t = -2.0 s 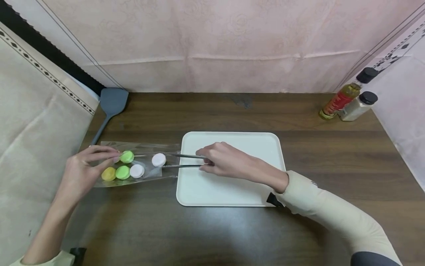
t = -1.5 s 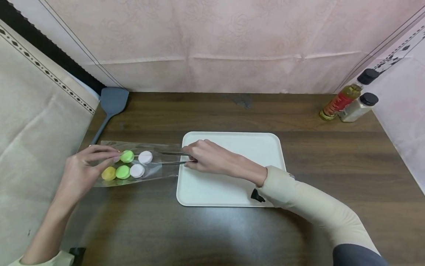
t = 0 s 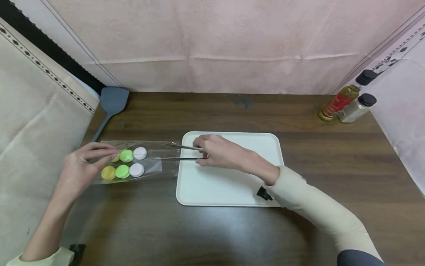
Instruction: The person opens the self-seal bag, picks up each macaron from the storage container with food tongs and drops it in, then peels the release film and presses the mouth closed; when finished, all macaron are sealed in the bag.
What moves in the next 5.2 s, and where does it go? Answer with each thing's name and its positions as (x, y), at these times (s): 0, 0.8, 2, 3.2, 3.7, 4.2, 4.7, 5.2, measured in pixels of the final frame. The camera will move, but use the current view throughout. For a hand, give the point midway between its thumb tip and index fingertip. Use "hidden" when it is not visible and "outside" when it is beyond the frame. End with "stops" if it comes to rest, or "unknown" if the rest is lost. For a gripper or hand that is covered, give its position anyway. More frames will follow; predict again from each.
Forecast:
metal food tongs: (191, 153) (308, 182) (302, 185) stops
clear self-seal bag: (137, 161) (137, 162) (139, 165) (139, 165) (140, 163) (138, 152) (142, 150) (142, 150)
left hand: (115, 154) (114, 155) (128, 149) (168, 146) (160, 142) (136, 132) stops
right hand: (195, 156) (302, 166) (302, 173) (302, 174) (304, 174) (283, 174) (170, 180) (159, 153)

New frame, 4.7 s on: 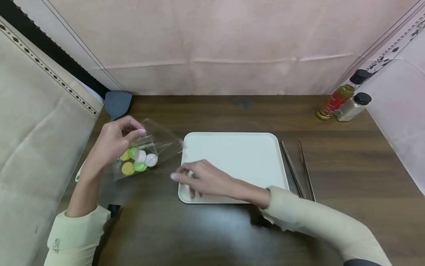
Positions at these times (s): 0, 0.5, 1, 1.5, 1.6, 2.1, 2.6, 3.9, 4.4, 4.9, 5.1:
clear self-seal bag: (146, 150) (146, 150) (147, 150) (147, 151) (148, 150) (149, 141) (151, 134) (153, 131) (145, 137) (137, 143) (137, 145)
left hand: (142, 132) (142, 133) (140, 132) (125, 128) (120, 127) (112, 125) (110, 123) (117, 114) (107, 116) (110, 111) (112, 113)
right hand: (174, 178) (162, 153) (161, 146) (170, 149) (171, 149) (180, 134) (181, 127) (182, 127) (178, 130) (121, 109) (106, 111)

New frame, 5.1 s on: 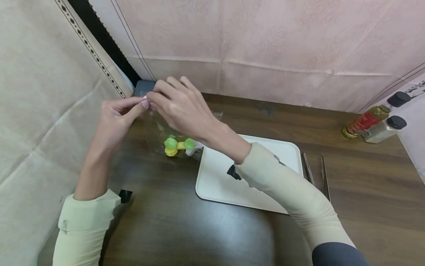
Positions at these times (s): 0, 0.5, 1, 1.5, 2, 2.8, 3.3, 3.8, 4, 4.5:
left hand: (150, 102) (153, 106) (151, 111) (152, 113) (154, 108) (152, 116) (155, 110) (154, 113) (154, 112) (152, 107)
right hand: (148, 99) (149, 99) (153, 104) (156, 105) (154, 105) (158, 107) (157, 102) (160, 103) (160, 103) (174, 94)

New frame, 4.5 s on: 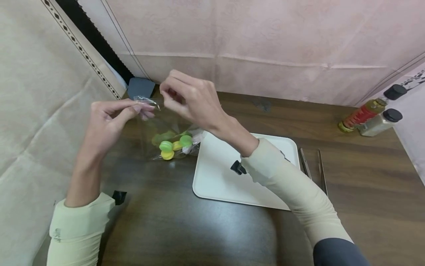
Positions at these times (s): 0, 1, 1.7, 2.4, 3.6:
clear release film strip: hidden hidden hidden (174, 97) (236, 100)
left hand: (144, 106) (144, 108) (143, 108) (138, 104) (131, 106)
right hand: (166, 92) (143, 106) (151, 101) (188, 93) (270, 97)

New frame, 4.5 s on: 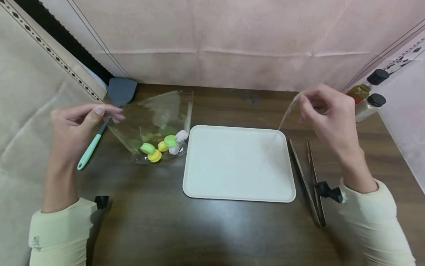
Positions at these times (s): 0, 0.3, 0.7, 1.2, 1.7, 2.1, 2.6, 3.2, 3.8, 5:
clear release film strip: (287, 115) (293, 153) (297, 169) (296, 172) (295, 172) hidden hidden hidden hidden hidden
left hand: (109, 110) (111, 110) (115, 112) (115, 113) (115, 113) (115, 111) (113, 109) (118, 111) (115, 112) (115, 116)
right hand: (299, 100) (298, 134) (294, 145) (289, 141) (284, 129) (247, 118) (191, 107) (180, 107) (185, 104) (189, 116)

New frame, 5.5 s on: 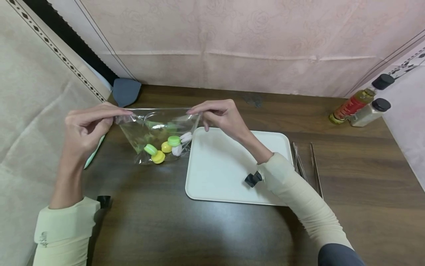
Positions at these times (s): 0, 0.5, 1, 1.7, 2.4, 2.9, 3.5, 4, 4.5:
left hand: (119, 116) (126, 115) (127, 107) (131, 116) (135, 120) (135, 121) (131, 122) (129, 122) (128, 120)
right hand: (195, 113) (199, 114) (151, 115) (136, 120) (142, 122) (151, 123) (160, 126) (167, 125) (179, 124)

